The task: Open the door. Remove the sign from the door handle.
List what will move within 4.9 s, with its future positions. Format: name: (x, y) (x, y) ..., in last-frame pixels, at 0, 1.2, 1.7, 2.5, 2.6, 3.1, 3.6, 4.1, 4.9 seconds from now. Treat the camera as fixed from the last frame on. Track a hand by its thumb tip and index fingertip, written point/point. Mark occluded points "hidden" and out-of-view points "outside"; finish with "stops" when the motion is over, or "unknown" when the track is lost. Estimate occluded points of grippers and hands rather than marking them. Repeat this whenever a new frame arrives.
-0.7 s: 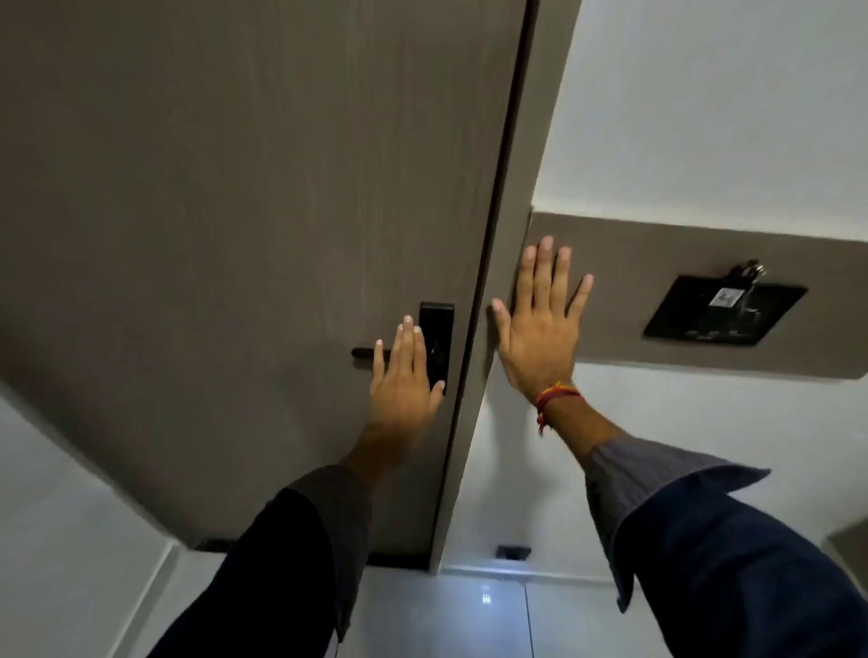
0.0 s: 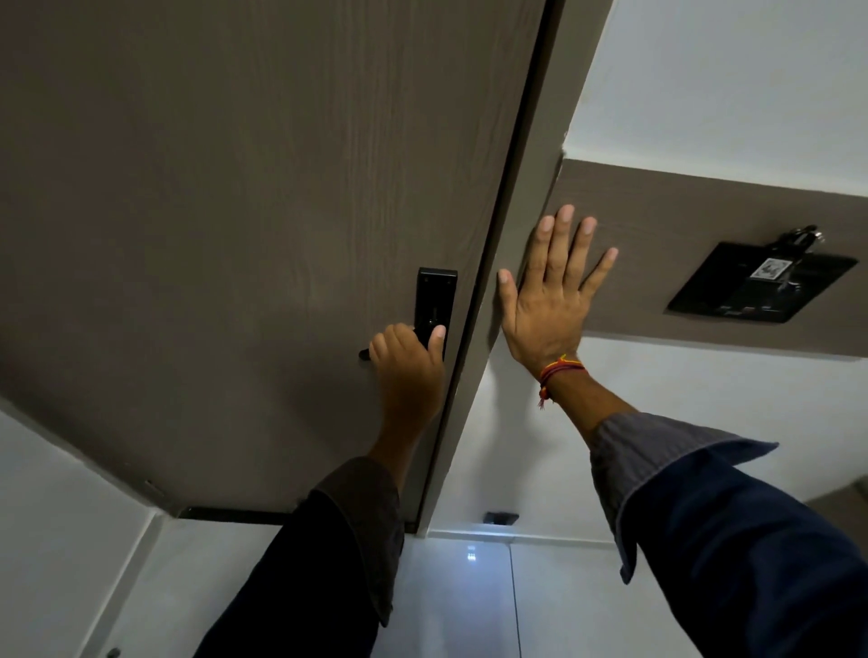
brown wooden door with black lever handle: (278, 224) (236, 225) (220, 222) (235, 317) (234, 337) (159, 475) (146, 560) (300, 638) (300, 638)
white do-not-disturb door hanger sign: hidden hidden hidden (491, 508) (491, 508) (491, 508) (402, 593) (332, 519) (629, 390)
left hand: (431, 328)/(414, 350) (439, 369)/(393, 362) (435, 412)/(404, 441) (403, 515)/(345, 501) (393, 539)/(334, 518) (347, 640)/(275, 612) outside outside (605, 449)/(593, 429)
right hand: (506, 264)/(558, 219) (513, 277)/(556, 220) (523, 293)/(565, 228) (539, 322)/(567, 254) (536, 333)/(560, 262) (407, 482)/(393, 444) (362, 465)/(374, 482) (308, 429)/(307, 424) (652, 321)/(647, 352)

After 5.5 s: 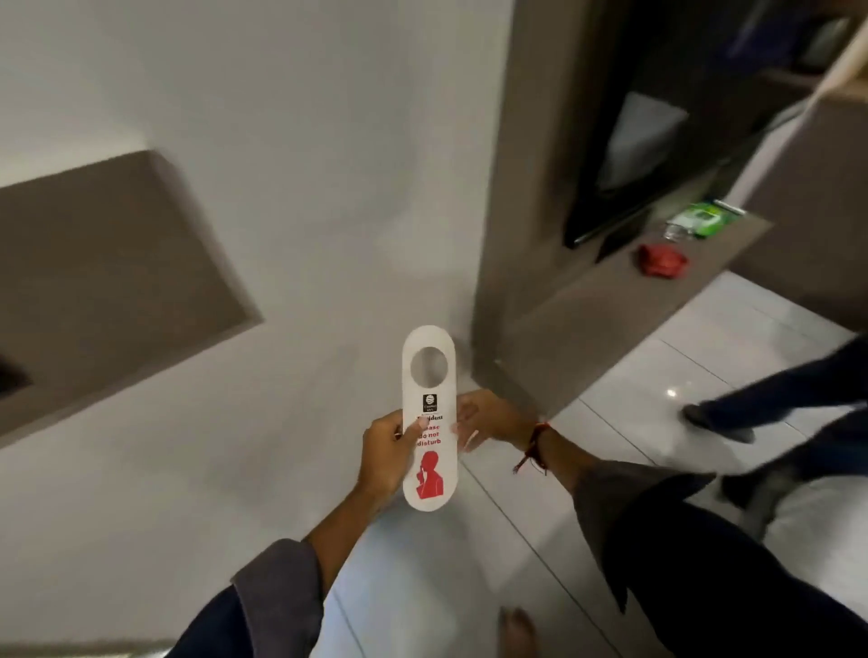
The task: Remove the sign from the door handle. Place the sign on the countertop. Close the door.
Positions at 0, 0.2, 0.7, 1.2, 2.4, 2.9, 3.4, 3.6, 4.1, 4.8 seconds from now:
white do-not-disturb door hanger sign: (430, 418) (522, 388) (552, 358) (552, 354) hidden hidden hidden hidden hidden hidden
left hand: (424, 419)/(426, 420) (507, 397)/(510, 399) (541, 353)/(537, 359) (543, 354)/(541, 357) outside unknown
right hand: (459, 433)/(451, 421) (549, 398)/(542, 395) (569, 360)/(570, 349) (568, 356)/(568, 343) outside unknown

